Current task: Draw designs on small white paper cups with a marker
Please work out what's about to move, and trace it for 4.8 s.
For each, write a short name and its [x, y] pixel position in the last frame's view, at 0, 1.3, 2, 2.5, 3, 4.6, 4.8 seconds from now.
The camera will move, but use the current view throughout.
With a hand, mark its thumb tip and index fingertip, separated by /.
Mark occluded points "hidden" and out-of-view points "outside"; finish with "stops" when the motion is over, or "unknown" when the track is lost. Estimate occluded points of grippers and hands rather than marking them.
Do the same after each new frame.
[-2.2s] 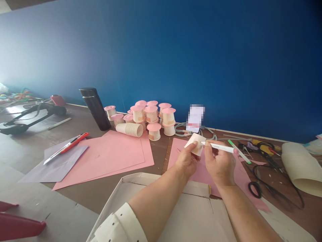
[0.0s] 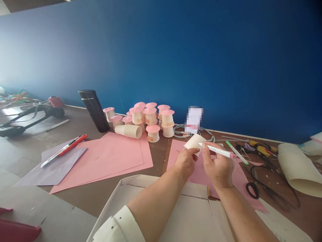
white marker with pink end: [216, 150] [216, 148] [217, 148] [220, 148] [222, 148] stops

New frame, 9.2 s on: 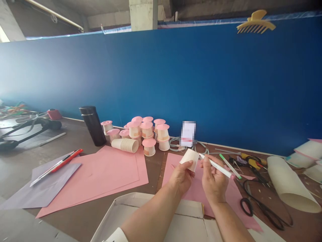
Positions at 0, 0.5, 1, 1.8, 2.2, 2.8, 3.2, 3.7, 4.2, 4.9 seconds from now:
white marker with pink end: [216, 166] [227, 167] [219, 164] [214, 165] stops
left hand: [192, 160]/[190, 158] [194, 158]/[191, 156] [196, 159]/[193, 156] [201, 160]/[198, 157] stops
right hand: [207, 159]/[206, 156] [216, 156]/[214, 154] [207, 158]/[207, 155] [203, 159]/[205, 158] stops

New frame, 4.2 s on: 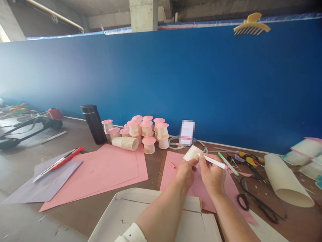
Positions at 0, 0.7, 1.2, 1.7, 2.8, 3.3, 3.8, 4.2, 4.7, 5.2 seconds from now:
small white paper cup: [192, 155] [192, 155] [192, 155] [192, 155] [193, 155] [191, 155] [197, 156] [199, 157] [200, 157] [195, 156]
white marker with pink end: [212, 161] [212, 161] [212, 161] [215, 161] [216, 161] [220, 163] [216, 161] [213, 157] [213, 156] [214, 160]
left hand: [199, 158]/[197, 155] [199, 158]/[198, 155] [199, 159]/[198, 155] [199, 158]/[197, 155] [199, 157]/[198, 155] [195, 156]/[193, 153] [197, 156]/[198, 154] [202, 158]/[203, 153] [216, 166]/[211, 159] [202, 158]/[200, 153]
right hand: [201, 156]/[204, 156] [201, 156]/[203, 156] [201, 156]/[204, 156] [201, 156]/[205, 156] [203, 156]/[205, 156] [207, 154]/[209, 153] stops

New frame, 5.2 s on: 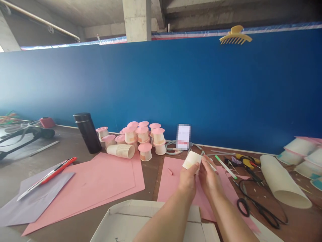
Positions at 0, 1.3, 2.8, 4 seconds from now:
left hand: [199, 163]/[197, 158] [193, 160]/[194, 157] stops
right hand: [204, 159]/[204, 155] [200, 161]/[200, 157] [199, 160]/[200, 158] [198, 161]/[198, 159]

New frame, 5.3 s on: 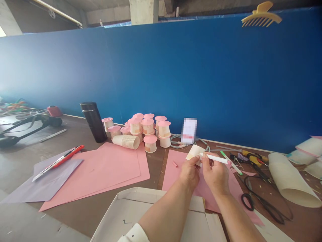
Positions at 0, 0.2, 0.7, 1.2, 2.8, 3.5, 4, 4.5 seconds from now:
small white paper cup: [195, 154] [195, 154] [195, 154] [195, 154] [203, 157] [198, 155] stops
white marker with pink end: [215, 158] [215, 158] [215, 158] [215, 158] hidden [222, 163] stops
left hand: [200, 155]/[200, 153] [200, 155]/[200, 153] [200, 155]/[201, 154] [200, 155]/[200, 154] [207, 159]/[207, 153] [200, 154]/[198, 151] stops

